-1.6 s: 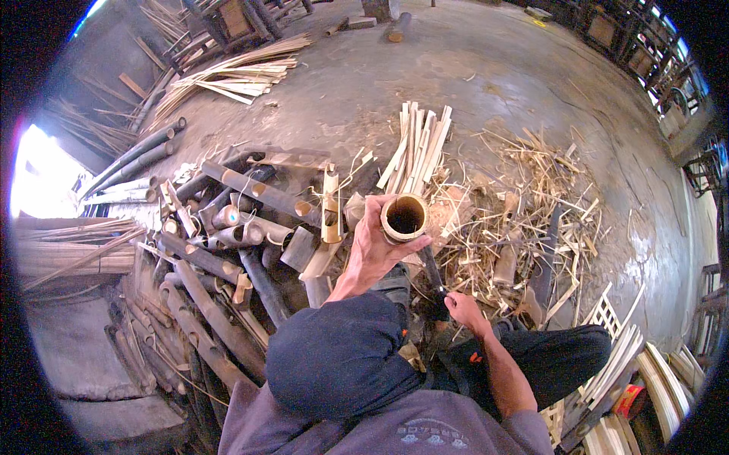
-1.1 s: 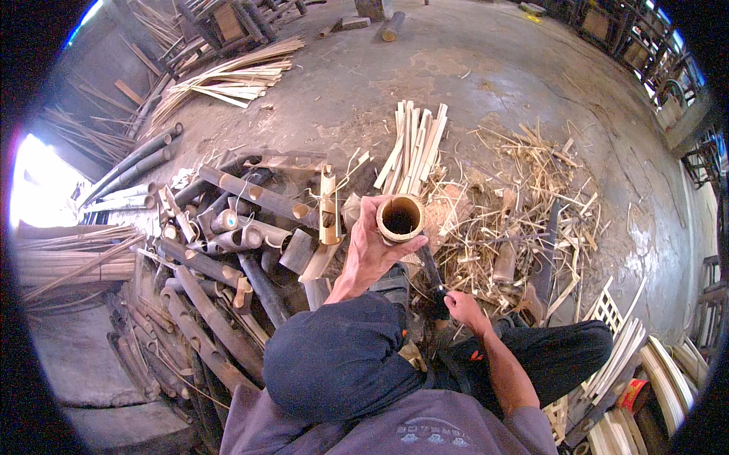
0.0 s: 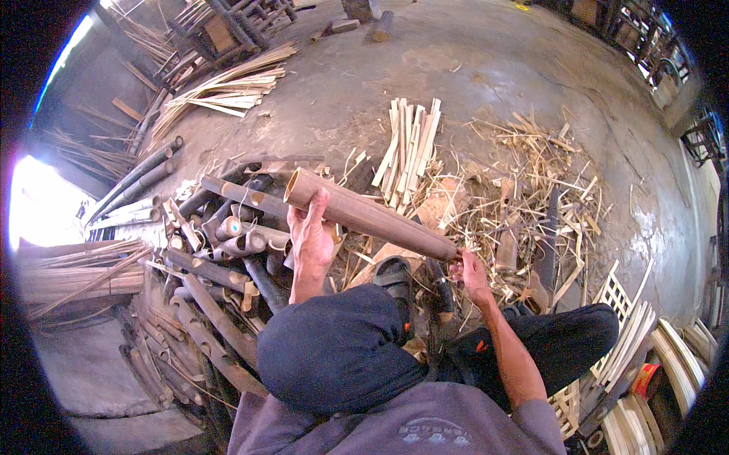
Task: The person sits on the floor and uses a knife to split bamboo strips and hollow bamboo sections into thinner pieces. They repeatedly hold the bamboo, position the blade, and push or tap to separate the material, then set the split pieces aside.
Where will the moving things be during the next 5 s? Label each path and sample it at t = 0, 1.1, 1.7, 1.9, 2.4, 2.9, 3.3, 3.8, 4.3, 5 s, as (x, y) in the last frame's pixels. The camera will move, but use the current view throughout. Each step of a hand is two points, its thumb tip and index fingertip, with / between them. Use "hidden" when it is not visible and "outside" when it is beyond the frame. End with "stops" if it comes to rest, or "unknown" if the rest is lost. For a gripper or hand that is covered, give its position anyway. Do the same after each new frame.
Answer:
brown hollow bamboo tube: (374, 218) (417, 232) (347, 207) (345, 196) (336, 177) (274, 177) (258, 205) (314, 188) (410, 244) (417, 249)
pale flat bamboo strip: hidden hidden hidden hidden (623, 362) (621, 344) (626, 348) (651, 322) (505, 194) (408, 233)
left hand: (320, 193)/(305, 181) (395, 221)/(368, 176) (281, 185)/(256, 161) (272, 179)/(249, 156) (290, 155)/(265, 131) (217, 158)/(189, 139) (218, 182)/(190, 165) (278, 198)/(250, 182) (354, 236)/(332, 233) (340, 223)/(360, 223)
right hand: (464, 251)/(456, 255) (471, 265)/(467, 267) (564, 279)/(555, 265) (645, 340)/(637, 331) (599, 397)/(599, 397) (592, 373)/(592, 375) (595, 376)/(596, 378) (645, 351)/(643, 351) (590, 229)/(583, 237) (483, 239)/(483, 244)

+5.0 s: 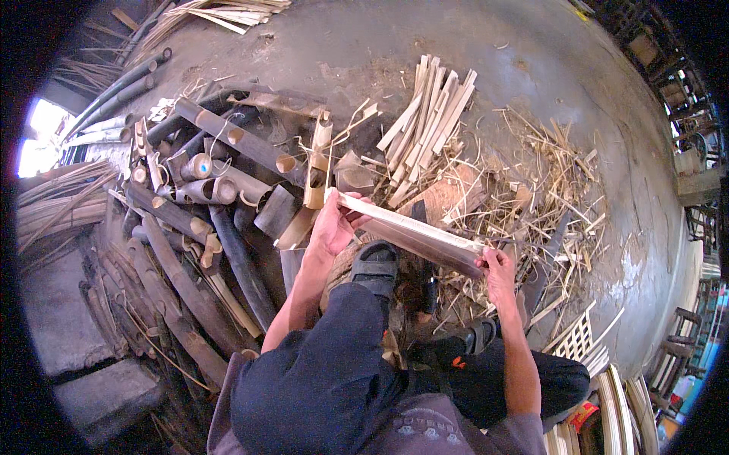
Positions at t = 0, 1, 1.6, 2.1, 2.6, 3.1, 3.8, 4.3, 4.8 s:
brown hollow bamboo tube: (415, 242) (392, 227) (400, 229) (406, 235) (425, 223) (441, 231) (446, 238) (441, 241) (440, 240)
pale flat bamboo strip: (410, 224) (389, 230) (401, 234) (408, 237) (430, 224) (446, 239) (458, 243) (444, 239) (440, 239)
left hand: (330, 190)/(355, 195) (328, 207)/(316, 197) (334, 207)/(322, 205) (336, 202)/(320, 200) (335, 186)/(347, 177) (368, 216)/(364, 206) (381, 230)/(369, 213) (365, 224)/(369, 213) (371, 227)/(372, 216)
right hand: (487, 249)/(484, 253) (453, 264)/(451, 251) (427, 267)/(430, 246) (420, 257)/(421, 231) (448, 258)/(453, 224) (494, 251)/(509, 241) (511, 248)/(518, 252) (515, 248)/(522, 254) (517, 245)/(526, 251)

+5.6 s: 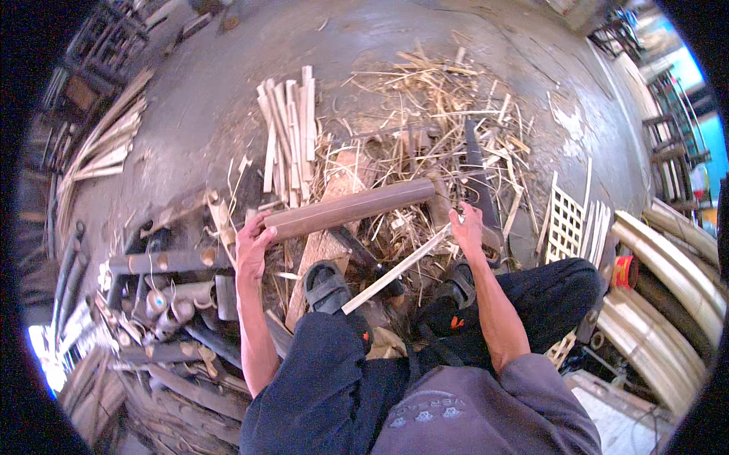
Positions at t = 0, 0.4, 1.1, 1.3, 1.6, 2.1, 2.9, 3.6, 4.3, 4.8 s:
brown hollow bamboo tube: (347, 208) (383, 160) (414, 142) (406, 161) (373, 212) (360, 223) (400, 153) (434, 150) stops
pale flat bamboo strip: (399, 268) (415, 261) stops
hand saw with wooden handle: (480, 184) (484, 189) (513, 196) (562, 203) (464, 202) (440, 176) (645, 169) (672, 191) (410, 128) (414, 128)
left hand: (274, 230)/(269, 212) (292, 195)/(287, 181) (348, 149)/(343, 140) (354, 180)/(345, 164) (321, 242)/(311, 222) (297, 260)/(287, 242) (334, 173)/(326, 161) (392, 153)/(382, 146) (393, 164)/(383, 153) (389, 163)/(382, 155)
right hand: (453, 213)/(465, 203) (471, 232)/(479, 234) (537, 229)/(529, 238) (577, 246)/(586, 246) (507, 221)/(520, 212) (474, 194)/(486, 184) (705, 224)/(711, 202) (649, 371)/(655, 317) (429, 192)/(433, 182) (419, 196)/(427, 181)

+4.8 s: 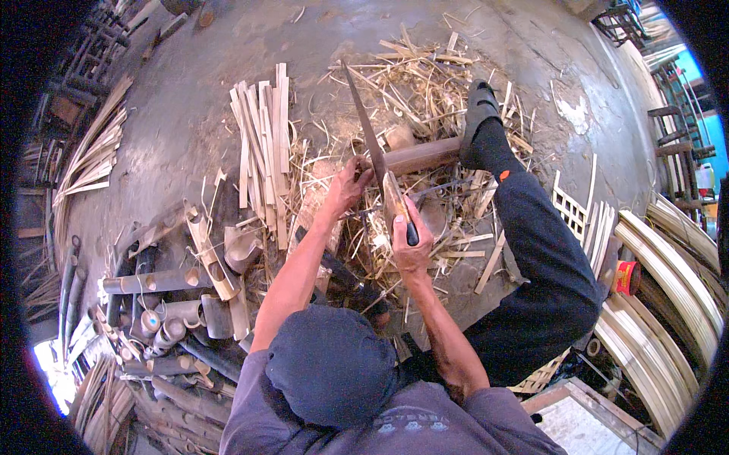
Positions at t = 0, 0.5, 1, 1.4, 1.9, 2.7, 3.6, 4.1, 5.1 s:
hand saw with wooden handle: (379, 159) (385, 177) (390, 200) (388, 166) (389, 166) (402, 227) (408, 241) (414, 253) (410, 236)
left hand: (371, 171)/(363, 160) (367, 163)/(359, 166) (366, 159)/(359, 164) (371, 176)/(353, 166) (408, 300)/(408, 298) (361, 156)/(357, 163) (362, 157)/(360, 165) (360, 158)/(357, 165) (364, 150)/(361, 159)
right hand: (401, 215)/(410, 196) (410, 233)/(419, 213) (419, 263)/(425, 240) (413, 209)/(417, 196) (416, 206)/(419, 194) (431, 291)/(436, 269) (443, 316)/(447, 292) (452, 333)/(455, 309) (441, 302)/(446, 279)

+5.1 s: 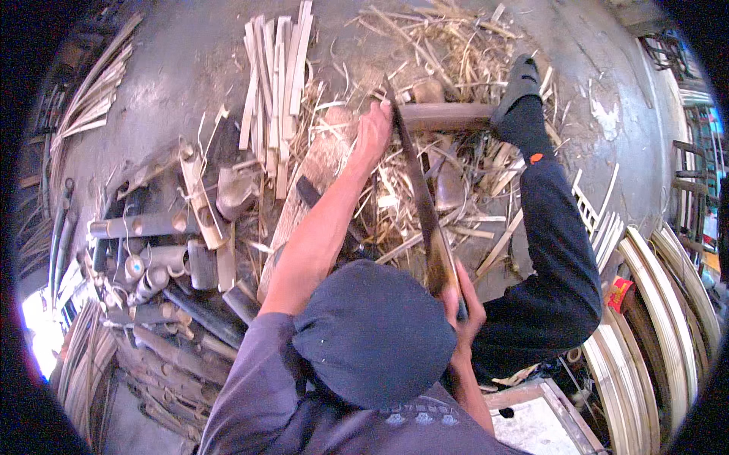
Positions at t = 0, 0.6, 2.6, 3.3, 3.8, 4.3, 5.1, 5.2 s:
hand saw with wooden handle: (425, 205) (424, 219) (408, 153) (416, 207) (420, 207) (422, 211) (671, 293) (649, 306)
left hand: (386, 103)/(381, 112) (383, 100)/(378, 105) (390, 106)/(383, 113) (386, 102)/(378, 108) (388, 104)/(381, 111) (387, 107)/(381, 110) (428, 126)/(401, 102) (432, 128)/(404, 102)
right hand: (446, 283)/(455, 258) (453, 309)/(459, 283) (431, 225)/(438, 204) (433, 261)/(442, 238) (438, 274)/(446, 255) (440, 287)/(446, 267) (642, 402)/(656, 380) (627, 399)/(640, 378)

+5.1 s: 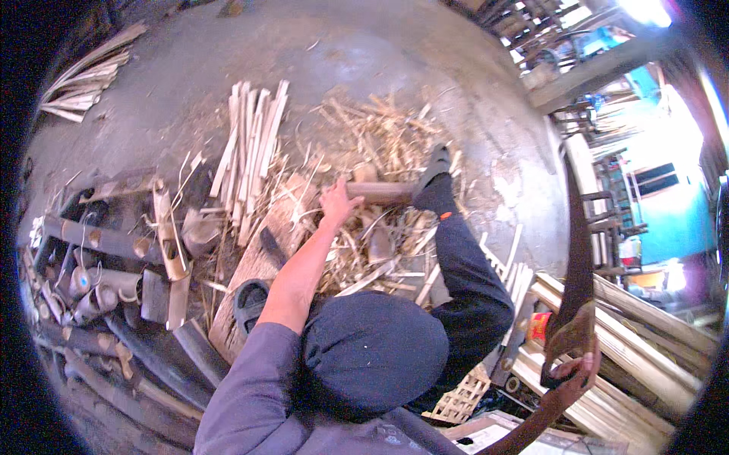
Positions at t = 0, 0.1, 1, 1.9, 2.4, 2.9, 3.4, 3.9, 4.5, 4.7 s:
brown hollow bamboo tube: (379, 193) (379, 191) (159, 191) (250, 197) (280, 208) (287, 225) (298, 221) (282, 207) (293, 206) (307, 195)
machete with black handle: (272, 247) (272, 247) (272, 247) (398, 187) (378, 201) (307, 193) (314, 188) (293, 165) (302, 173) (325, 186)
hand saw with wooden handle: (576, 279) (561, 297) (432, 300) stops
left hand: (360, 200)/(340, 179) (364, 200)/(344, 179) (112, 133)/(103, 113) (270, 211)/(236, 169) (295, 235)/(270, 187) (307, 247)/(286, 201) (313, 250)/(293, 193) (305, 236)/(286, 187) (309, 239)/(284, 196) (312, 233)/(291, 192)
right hand: (588, 351)/(592, 335) (574, 359)/(577, 343) (358, 274)/(355, 264) (362, 228)/(374, 217) (363, 278)/(384, 241) (332, 289)/(332, 269) (342, 298)/(345, 270) (323, 281)/(330, 254) (322, 263)/(329, 242) (342, 241)/(355, 222)

